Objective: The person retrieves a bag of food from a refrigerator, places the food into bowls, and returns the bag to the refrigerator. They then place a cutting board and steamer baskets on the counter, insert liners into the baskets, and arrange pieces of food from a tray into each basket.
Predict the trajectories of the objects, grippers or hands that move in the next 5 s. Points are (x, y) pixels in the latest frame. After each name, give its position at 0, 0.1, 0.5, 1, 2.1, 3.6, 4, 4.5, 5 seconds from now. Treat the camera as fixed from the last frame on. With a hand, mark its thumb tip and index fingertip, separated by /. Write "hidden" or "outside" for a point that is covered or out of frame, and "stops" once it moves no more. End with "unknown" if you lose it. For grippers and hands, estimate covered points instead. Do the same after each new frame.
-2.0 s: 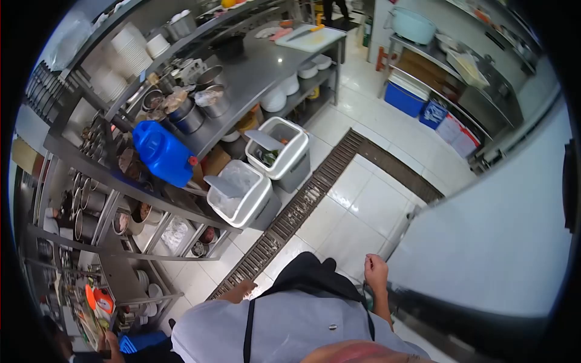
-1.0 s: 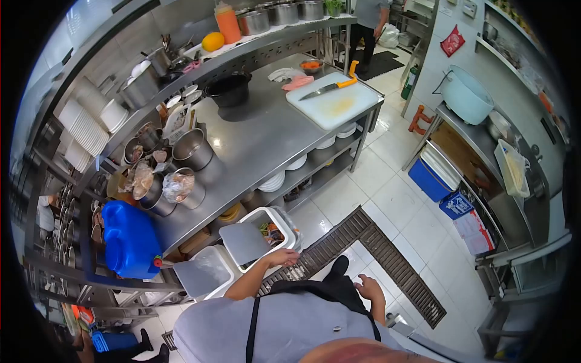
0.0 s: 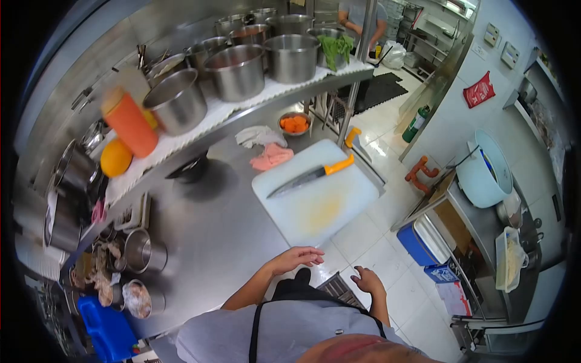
left hand: (314, 256)/(322, 255) (316, 240)/(323, 241) (324, 238)/(327, 240) (318, 232)/(321, 233) (343, 230)/(345, 232) (428, 266)/(424, 260) (456, 253)/(453, 249) (455, 276)/(454, 274) (450, 282)/(447, 281)
right hand: (351, 278)/(354, 269) (353, 266)/(357, 258) (354, 231)/(357, 226) (361, 211)/(361, 207) (365, 251)/(366, 246) (428, 312)/(432, 309) (442, 303)/(445, 301) (434, 311)/(436, 311) (438, 303)/(440, 302)

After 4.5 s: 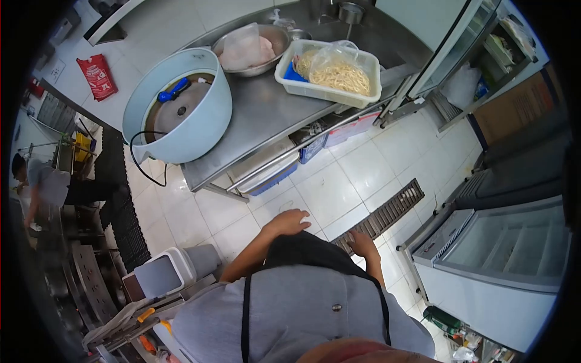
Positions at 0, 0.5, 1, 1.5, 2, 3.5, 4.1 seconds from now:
grey refrigerator door: hidden hidden hidden hidden (529, 129) (539, 122) (531, 98)
left hand: (309, 225)/(307, 215) (315, 229)/(315, 220) (367, 211)/(362, 204) (413, 183)/(407, 178) (442, 135)/(437, 132) (498, 113)/(495, 114) (504, 109)/(503, 103)
right hand: (347, 243)/(350, 231) (341, 228)/(341, 217) (383, 223)/(380, 213) (430, 194)/(428, 187) (461, 172)/(462, 168) (541, 136)/(543, 139) (542, 127)/(543, 128)

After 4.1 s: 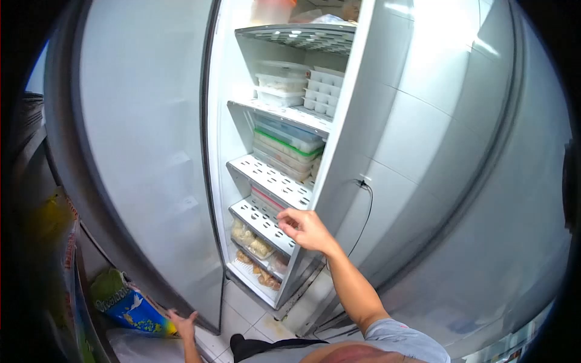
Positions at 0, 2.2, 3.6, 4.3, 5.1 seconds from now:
grey refrigerator door: (145, 163) (230, 24) stops
small clear bag of brown food: hidden (348, 11) hidden (274, 228) (281, 232)
left hand: (196, 315)/(175, 309) outside/(363, 0) (234, 77)/(230, 83) (268, 206)/(265, 210) outside/(322, 0)
right hand: (283, 226)/(281, 218) (331, 102)/(333, 97) (313, 108)/(311, 102) (313, 113)/(311, 108) (327, 120)/(326, 106)

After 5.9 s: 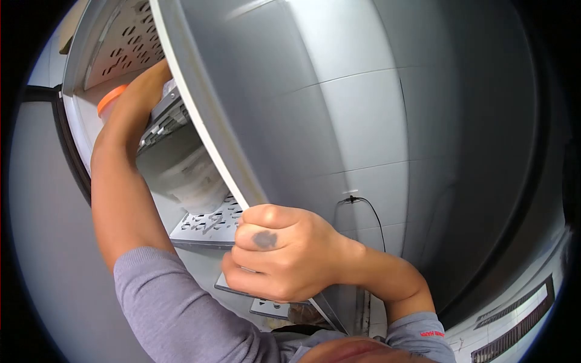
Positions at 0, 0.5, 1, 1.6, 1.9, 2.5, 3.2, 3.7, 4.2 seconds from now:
large clear bag of meat portions: hidden (188, 53) (150, 68) (481, 3) hidden hidden hidden hidden hidden
left hand: (236, 31)/(233, 34) (175, 20)/(167, 22) (102, 36)/(104, 38) (527, 242)/(519, 213) unknown
right hand: (251, 277)/(247, 267) (249, 270)/(238, 262) (246, 256)/(235, 253) (448, 362)/(449, 353) unknown

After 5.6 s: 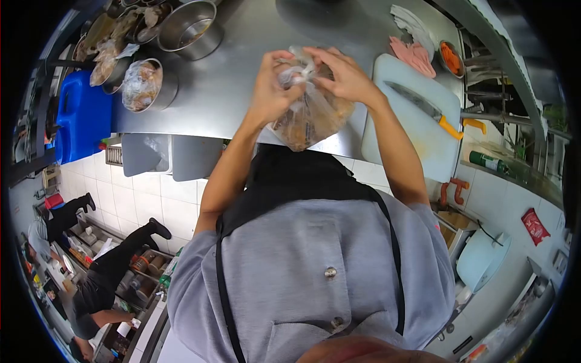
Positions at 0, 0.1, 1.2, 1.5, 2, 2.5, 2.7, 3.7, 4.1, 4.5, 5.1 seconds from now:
large clear bag of meat portions: (310, 103) (310, 103) (296, 100) stops
deep stainless steel bowl: (190, 29) (190, 29) (192, 39) (216, 74) (207, 88) (202, 85) (202, 85) (202, 85) (202, 85) (192, 88) (154, 176)
wrapped brown meat portion: hidden hidden (226, 87) (226, 87) (226, 87) (233, 86) (233, 85) (177, 114) (171, 118) (164, 122) (164, 122)
wrapped golden meat portion: hidden hidden hidden (305, 77) (311, 72) (299, 28) (289, 22) (208, 92) (196, 93) (210, 56) (235, 56)
left hand: (307, 84)/(291, 55) (299, 84)/(282, 54) (208, 59)/(196, 54) (226, 106)/(214, 103) (222, 124)/(210, 115) (222, 88)/(226, 76) (220, 91)/(220, 77) (178, 123)/(165, 106) (171, 122)/(155, 114) (178, 105)/(175, 109) (165, 181)/(163, 183)
right hand: (324, 72)/(312, 44) (325, 71)/(313, 44) (309, 83)/(293, 76) (312, 88)/(300, 79) (309, 83)/(294, 71) (283, 42)/(271, 20) (276, 33)/(281, 14) (255, 80)/(259, 78) (206, 95)/(199, 82) (200, 49)/(209, 39) (239, 36)/(236, 31)

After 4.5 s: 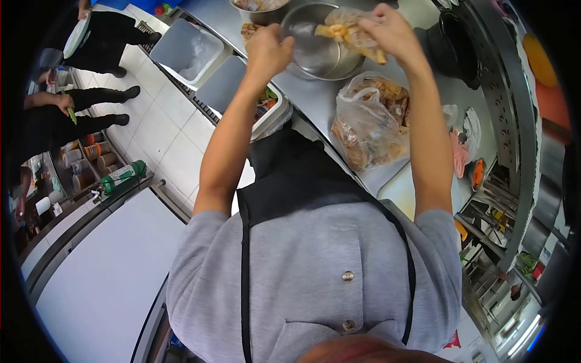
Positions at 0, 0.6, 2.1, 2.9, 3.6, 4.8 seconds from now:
deep stainless steel bowl: (321, 42) (226, 80) (325, 42) (332, 37) stops
wrapped golden meat portion: (354, 34) (389, 63) (351, 38) (351, 38) (351, 38) hidden
wrapped golden meat portion: hidden hidden (396, 111) (325, 45) stops
wrapped golden meat portion: hidden hidden hidden (389, 96) (372, 104) (346, 31)
left hand: (289, 40)/(280, 41) (219, 92)/(218, 93) (296, 44)/(294, 44) (340, 124)/(349, 121) (331, 111)/(342, 110) (339, 131)/(345, 132)
right hand: (360, 24)/(369, 24) (410, 57)/(409, 51) (401, 99)/(402, 91) (419, 80)/(426, 60) (378, 106)/(375, 91) (374, 133)/(357, 117)

